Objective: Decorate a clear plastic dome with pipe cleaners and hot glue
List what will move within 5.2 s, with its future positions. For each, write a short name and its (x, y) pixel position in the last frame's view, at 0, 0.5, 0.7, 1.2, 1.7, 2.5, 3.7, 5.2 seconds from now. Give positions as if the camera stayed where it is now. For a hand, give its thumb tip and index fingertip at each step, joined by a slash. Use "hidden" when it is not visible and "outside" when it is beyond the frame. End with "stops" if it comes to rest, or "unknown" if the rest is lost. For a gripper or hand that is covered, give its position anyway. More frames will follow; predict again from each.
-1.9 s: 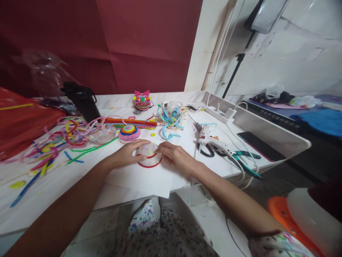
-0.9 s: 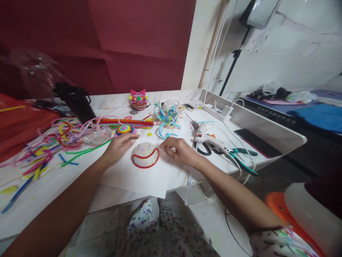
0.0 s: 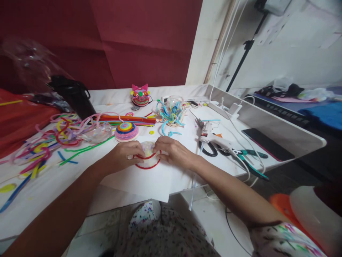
left hand: (145, 158)/(144, 160) (145, 157)/(145, 161) (144, 158)/(145, 161) (142, 153)/(143, 156) (136, 157)/(140, 143) (133, 146)/(136, 144) (130, 137)/(128, 144) (118, 130)/(119, 134)
right hand: (157, 155)/(153, 155) (155, 154)/(153, 157) (155, 154)/(153, 157) (162, 153)/(158, 155) (172, 156)/(164, 152) (165, 152)/(159, 153) (149, 135)/(149, 134) (154, 130)/(150, 134)

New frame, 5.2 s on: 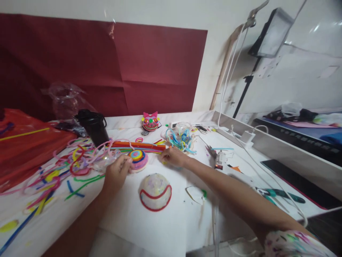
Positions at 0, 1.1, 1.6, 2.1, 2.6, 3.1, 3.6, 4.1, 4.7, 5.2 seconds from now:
hot pink pipe cleaner: hidden (27, 200) (27, 200) (23, 178) (111, 166) (139, 173) (132, 169) (129, 159) (127, 155) (115, 159)
pale pink pipe cleaner: hidden hidden hidden (36, 169) (104, 156) (134, 178) (116, 190) (118, 195) (119, 201) (129, 179)
left hand: (131, 160)/(131, 164) (30, 170)/(29, 169) (39, 206)/(38, 208) (20, 183)/(14, 189) (111, 184)/(104, 189) (138, 180)/(134, 183) (125, 166)/(124, 174) (121, 159)/(115, 168) (117, 158)/(113, 164) (105, 170)/(110, 162)

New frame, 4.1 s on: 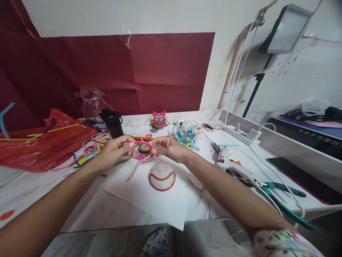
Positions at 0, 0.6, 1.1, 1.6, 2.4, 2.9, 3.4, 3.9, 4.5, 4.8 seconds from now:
hot pink pipe cleaner: (142, 143) (140, 142) (131, 145) (118, 151) (142, 152) (153, 153) (160, 161) (158, 167) (160, 170) (161, 171)
pale pink pipe cleaner: (134, 168) (134, 176) (140, 164) (126, 180) (117, 171) stops
left hand: (137, 144)/(132, 150) (133, 144)/(130, 149) (125, 152)/(127, 148) unknown
right hand: (151, 153)/(148, 148) (149, 150)/(152, 149) (142, 140)/(142, 142) (119, 153)/(117, 149) (143, 157)/(144, 158) (154, 158)/(156, 156) (165, 170)/(162, 166) (169, 173)/(166, 172) stops

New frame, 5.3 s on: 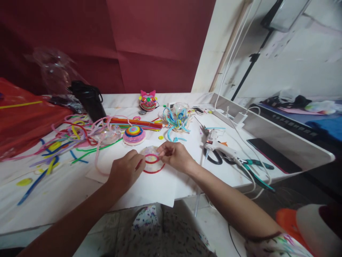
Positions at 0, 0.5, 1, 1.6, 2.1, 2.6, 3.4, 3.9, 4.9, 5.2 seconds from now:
left hand: (143, 158)/(142, 164) (146, 158)/(146, 162) (145, 157)/(145, 162) (146, 158)/(146, 156) (143, 160)/(148, 156) (143, 156)/(147, 154) (146, 154)/(147, 155) (148, 155)/(149, 157) (143, 158)/(145, 159) (140, 159)/(142, 162)
right hand: (161, 159)/(157, 154) (161, 158)/(160, 159) (163, 157)/(154, 157) (161, 156)/(159, 153) (158, 156)/(156, 159) (157, 161)/(156, 165) (156, 160)/(157, 161) (154, 155)/(156, 157) (151, 155)/(148, 158) (147, 152)/(144, 155)

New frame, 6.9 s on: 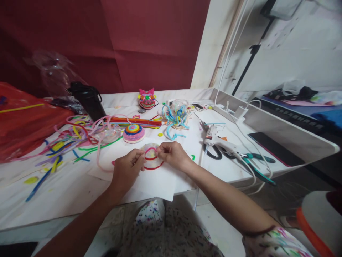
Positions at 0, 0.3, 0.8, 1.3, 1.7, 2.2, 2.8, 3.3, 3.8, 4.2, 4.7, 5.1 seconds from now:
right hand: (157, 154)/(157, 156) (158, 156)/(156, 157) (156, 155)/(157, 155) (157, 155)/(157, 156) (158, 153)/(156, 154) (157, 152)/(156, 153) (157, 151)/(152, 148) (155, 152)/(151, 152) stops

